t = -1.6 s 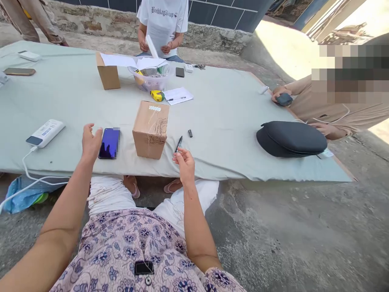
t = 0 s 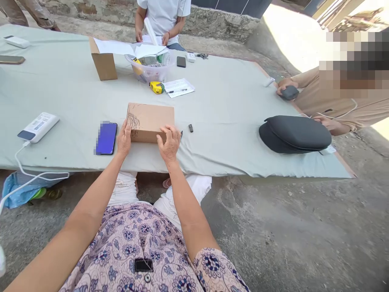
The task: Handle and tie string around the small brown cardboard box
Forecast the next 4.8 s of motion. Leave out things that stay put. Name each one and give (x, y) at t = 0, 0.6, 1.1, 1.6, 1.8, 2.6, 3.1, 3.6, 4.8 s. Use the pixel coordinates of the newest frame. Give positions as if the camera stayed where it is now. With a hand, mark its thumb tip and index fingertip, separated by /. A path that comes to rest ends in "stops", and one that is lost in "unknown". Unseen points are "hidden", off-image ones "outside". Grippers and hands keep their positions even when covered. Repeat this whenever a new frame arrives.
small brown cardboard box: (150, 122) (152, 124) (151, 125) (151, 124) (151, 124) (151, 125) (152, 125) (149, 123) (158, 116)
left hand: (128, 126)/(128, 121) (136, 129)/(129, 124) (133, 129)/(128, 125) (132, 130)/(127, 125) (133, 129)/(127, 125) (132, 131)/(127, 126) (131, 132)/(128, 127) (131, 131)/(126, 126) (140, 140)/(138, 150)
right hand: (159, 136)/(159, 130) (148, 127)/(159, 129) (170, 131)/(168, 129) (170, 142)/(170, 136) (169, 142)/(171, 136) (174, 147)/(172, 142) (170, 158)/(169, 153) (165, 146)/(171, 133) (169, 120)/(169, 115)

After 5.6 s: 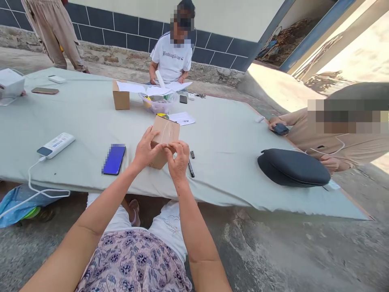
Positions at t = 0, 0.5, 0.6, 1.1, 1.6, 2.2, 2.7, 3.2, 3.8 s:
small brown cardboard box: (163, 140) (162, 147) (161, 148) (162, 147) (157, 146) (160, 150) (158, 153) stops
left hand: (166, 143)/(160, 132) (161, 150)/(156, 141) (160, 151)/(156, 141) (162, 150)/(158, 141) (153, 149)/(150, 141) (133, 152)/(137, 151) (133, 151)/(136, 147) (139, 149)/(141, 144) (138, 161)/(138, 151)
right hand: (167, 147)/(168, 145) (164, 153)/(166, 151) (162, 153)/(165, 151) (174, 153)/(173, 149) (165, 166)/(168, 157) (178, 161)/(178, 155) (174, 165)/(174, 159) (268, 57)/(256, 49) (175, 144)/(181, 136)

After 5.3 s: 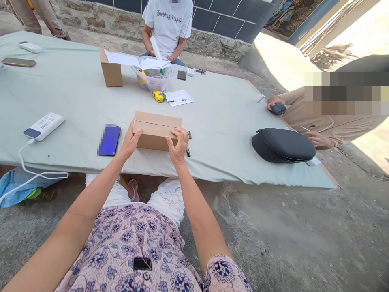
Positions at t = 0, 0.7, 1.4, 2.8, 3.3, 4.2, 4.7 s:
small brown cardboard box: (157, 131) (159, 133) (156, 130) (157, 134) (157, 135) (157, 145) (155, 139)
left hand: (142, 128)/(140, 118) (142, 129)/(138, 119) (143, 127)/(137, 118) (145, 139)/(134, 122) (145, 145)/(132, 124) (147, 144)/(131, 129) (146, 143)/(130, 140)
right hand: (167, 137)/(171, 132) (166, 136)/(182, 127) (160, 134)/(187, 125) (173, 145)/(182, 133) (172, 140)/(185, 132) (177, 142)/(182, 144) (164, 145)/(176, 149)

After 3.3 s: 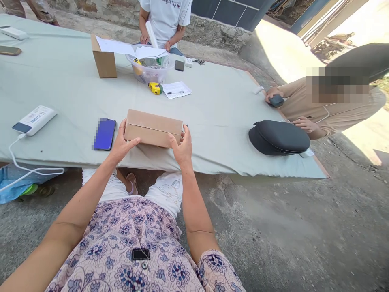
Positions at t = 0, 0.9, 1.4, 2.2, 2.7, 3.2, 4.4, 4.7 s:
small brown cardboard box: (153, 129) (154, 139) (152, 133) (153, 132) (156, 126) stops
left hand: (141, 139)/(127, 117) (143, 138)/(127, 123) (142, 137)/(126, 134) (141, 146)/(125, 134) (138, 143)/(133, 136) (128, 136)/(125, 129) (144, 127)/(133, 115) (139, 129)/(133, 116)
right hand: (168, 134)/(182, 125) (174, 135)/(179, 137) (161, 138)/(173, 142) (162, 149)/(176, 142) (166, 150)/(173, 140) (165, 150)/(173, 139) (174, 130)/(181, 123) (176, 132)/(179, 126)

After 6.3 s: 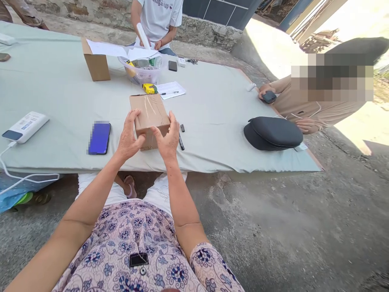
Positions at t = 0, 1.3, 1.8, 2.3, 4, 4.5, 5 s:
small brown cardboard box: (150, 119) (147, 122) (141, 119) (142, 119) (147, 124) stops
left hand: (147, 133)/(140, 111) (137, 130)/(134, 105) (130, 120)/(119, 104) (140, 129)/(122, 103) (146, 144)/(131, 107) stops
right hand: (151, 125)/(168, 110) (165, 115)/(168, 113) (157, 123)/(157, 125) (148, 123)/(156, 119) (168, 158)/(154, 157) (111, 248)/(111, 277) unknown

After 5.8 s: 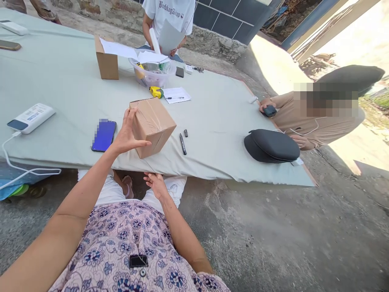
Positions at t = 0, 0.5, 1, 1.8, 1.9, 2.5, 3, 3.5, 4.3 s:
small brown cardboard box: (153, 127) (153, 126) (154, 127) (151, 122) (152, 126) (155, 129) (155, 130) (154, 132) (152, 138)
left hand: (150, 146)/(138, 108) (151, 146)/(140, 108) (152, 144)/(139, 109) (129, 122)/(131, 120) (132, 123)/(132, 124) (139, 130)/(126, 121) (153, 137)/(131, 123) (139, 138)/(129, 131) (145, 144)/(125, 134)
right hand: (147, 173)/(148, 173) (147, 185)/(147, 181) (109, 163)/(99, 140) (171, 159)/(189, 147) (168, 155)/(192, 143) (171, 141)/(189, 134) (162, 136)/(189, 131) (179, 148)/(184, 139) (160, 145)/(185, 138)

